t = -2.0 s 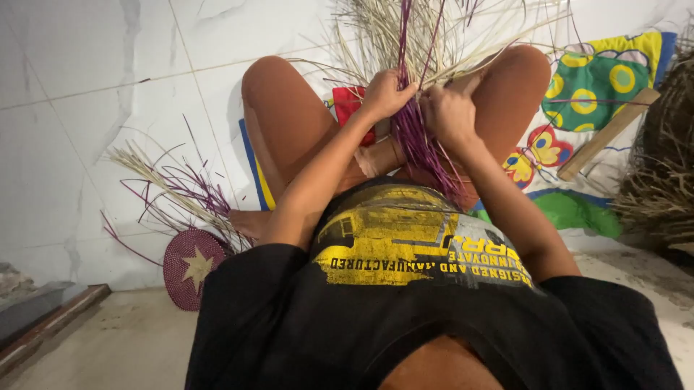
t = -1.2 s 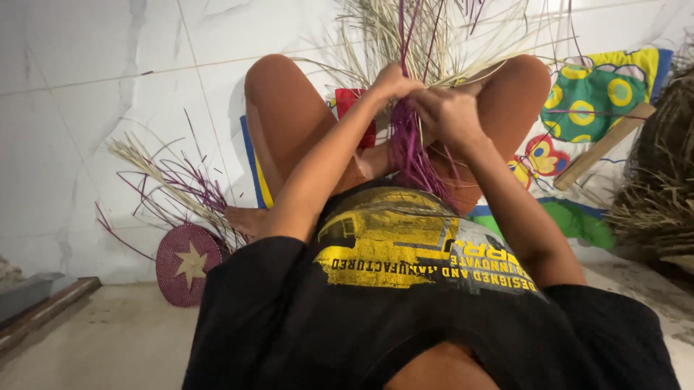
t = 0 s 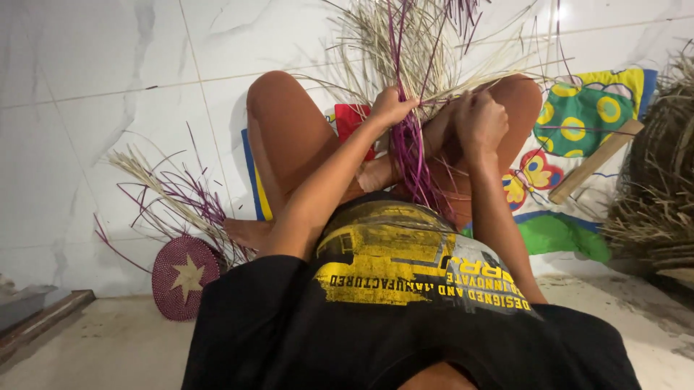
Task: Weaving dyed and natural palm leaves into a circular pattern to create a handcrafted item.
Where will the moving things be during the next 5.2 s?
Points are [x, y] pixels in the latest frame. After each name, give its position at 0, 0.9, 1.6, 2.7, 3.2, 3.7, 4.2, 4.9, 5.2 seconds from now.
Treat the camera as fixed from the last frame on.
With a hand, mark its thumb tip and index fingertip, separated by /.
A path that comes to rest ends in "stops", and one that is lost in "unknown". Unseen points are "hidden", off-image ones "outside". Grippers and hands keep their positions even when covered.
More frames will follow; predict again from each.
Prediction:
left hand: [421, 103]/[409, 106] [415, 99]/[407, 103] [416, 103]/[405, 109] [405, 85]/[412, 86] [410, 87]/[406, 92] [382, 111]/[386, 112] [374, 113]/[380, 117] [389, 114]/[386, 117] [386, 111]/[390, 112]
right hand: [468, 96]/[474, 108] [422, 102]/[432, 107] [423, 110]/[427, 111] [420, 112]/[422, 114] [420, 113]/[422, 116] [414, 109]/[423, 110] [400, 108]/[410, 100] [410, 109]/[414, 105] [408, 108]/[416, 109]

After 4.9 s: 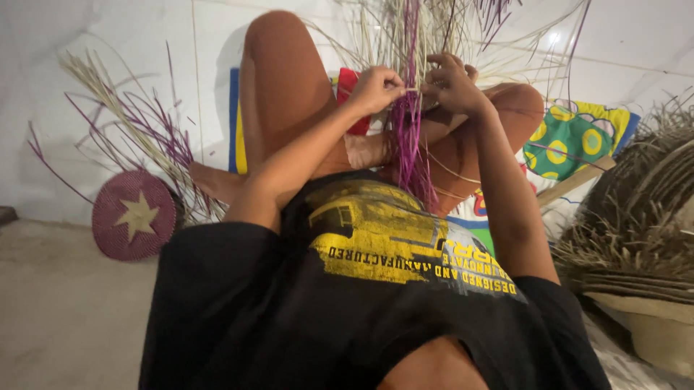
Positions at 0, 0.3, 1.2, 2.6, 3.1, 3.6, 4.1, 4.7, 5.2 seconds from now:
left hand: [403, 91]/[399, 93] [401, 87]/[404, 89] [403, 84]/[400, 88] [405, 86]/[407, 86] [407, 90]/[406, 92] [411, 89]/[410, 88] [414, 88]/[413, 86] [417, 87]/[405, 90] [417, 85]/[413, 88]
right hand: [425, 91]/[429, 89] [424, 90]/[431, 93] [408, 85]/[424, 68] [413, 82]/[424, 78] [415, 80]/[417, 80] [419, 91]/[420, 88] [423, 100]/[422, 92] [430, 98]/[428, 94] [424, 77]/[430, 70]

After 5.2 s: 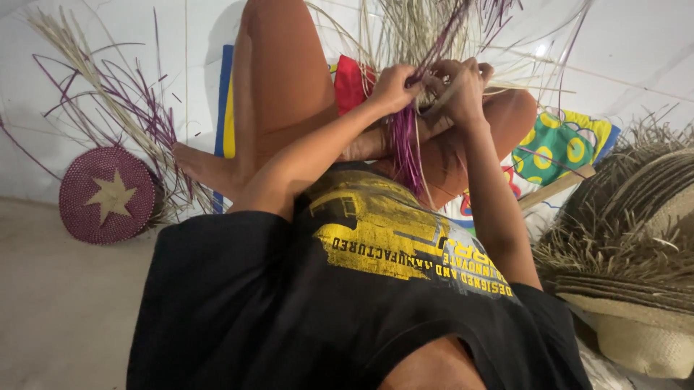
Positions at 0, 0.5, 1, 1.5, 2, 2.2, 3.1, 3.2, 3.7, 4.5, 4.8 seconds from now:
left hand: [418, 86]/[415, 89] [422, 88]/[410, 94] [421, 89]/[412, 94] [427, 90]/[420, 95] [423, 92]/[420, 92] [421, 92]/[415, 92] [426, 92]/[418, 91] [427, 92]/[420, 92] [426, 95]/[417, 93] [431, 96]/[413, 102] [430, 101]/[415, 102]
right hand: [429, 79]/[435, 73] [432, 100]/[433, 94] [427, 91]/[434, 94] [439, 82]/[431, 78] [438, 62]/[434, 55] [446, 57]/[436, 46] [433, 101]/[438, 98] [432, 102]/[440, 107] [451, 84]/[451, 84] [439, 85]/[438, 88] [444, 73]/[439, 77]

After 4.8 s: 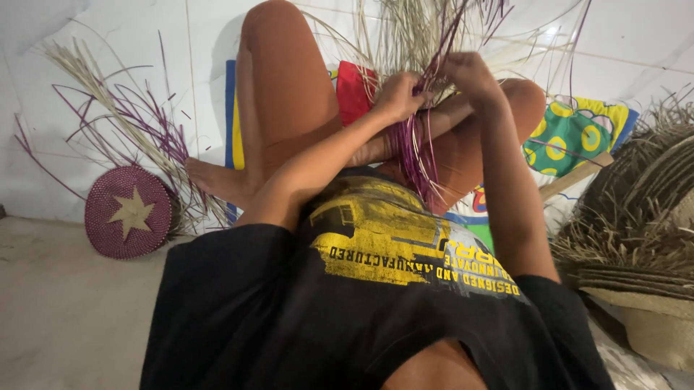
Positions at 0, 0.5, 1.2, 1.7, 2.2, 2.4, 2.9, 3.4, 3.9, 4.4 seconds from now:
purple and natural palm-leaf weaving: [415, 108] [415, 106] [406, 104] [410, 105] [411, 104] [413, 104] [412, 105] [422, 103] [430, 95] [430, 111]
left hand: [430, 97]/[415, 99] [433, 97]/[420, 97] [425, 70]/[410, 87] [429, 99]/[414, 104] [431, 97]/[407, 102] [430, 99]/[414, 99] [427, 99]/[410, 98] [438, 93]/[430, 95] [452, 77]/[420, 92] [416, 72]/[408, 69]
right hand: [442, 67]/[438, 71] outside [396, 126]/[417, 119] [417, 189]/[425, 179] [433, 65]/[439, 78] [435, 73]/[433, 76] [446, 73]/[448, 73] [483, 33]/[486, 31] outside outside

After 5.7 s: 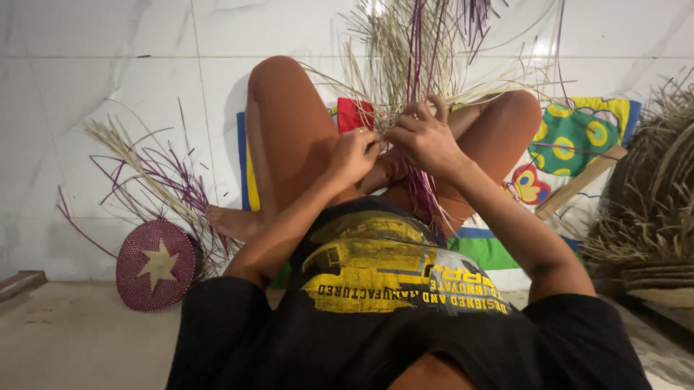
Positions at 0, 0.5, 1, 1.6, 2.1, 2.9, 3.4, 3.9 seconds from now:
purple and natural palm-leaf weaving: [415, 146] [415, 146] [415, 146] [415, 146] [415, 146] [415, 146] [415, 146] [407, 128]
single purple palm strand: [387, 138] [433, 117] [489, 105] [413, 134] [479, 97] [448, 85] [397, 91] [471, 116]
left hand: [382, 148]/[381, 147] [364, 160]/[364, 163] [364, 161]/[365, 164] [400, 146]/[403, 150] [355, 131]/[361, 130] [362, 105]/[364, 107] [319, 83]/[327, 72] [412, 111]/[403, 111]
right hand: [387, 134]/[392, 136] [497, 75]/[496, 72] unknown

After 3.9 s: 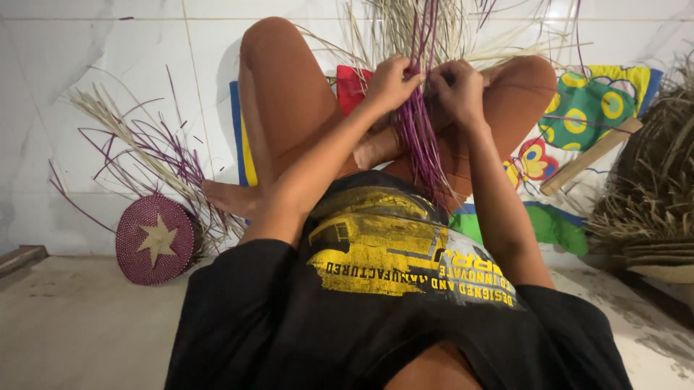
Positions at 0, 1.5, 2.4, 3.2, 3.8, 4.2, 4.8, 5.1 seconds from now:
single purple palm strand: [486, 81] [492, 86] [485, 74] [506, 72] hidden hidden hidden hidden
right hand: [436, 81]/[438, 78] [429, 79]/[433, 78] [424, 96]/[426, 98] [431, 83]/[441, 82] [417, 120]/[420, 120] [433, 83]/[433, 77] [425, 73]/[432, 63] [416, 66]/[423, 48]

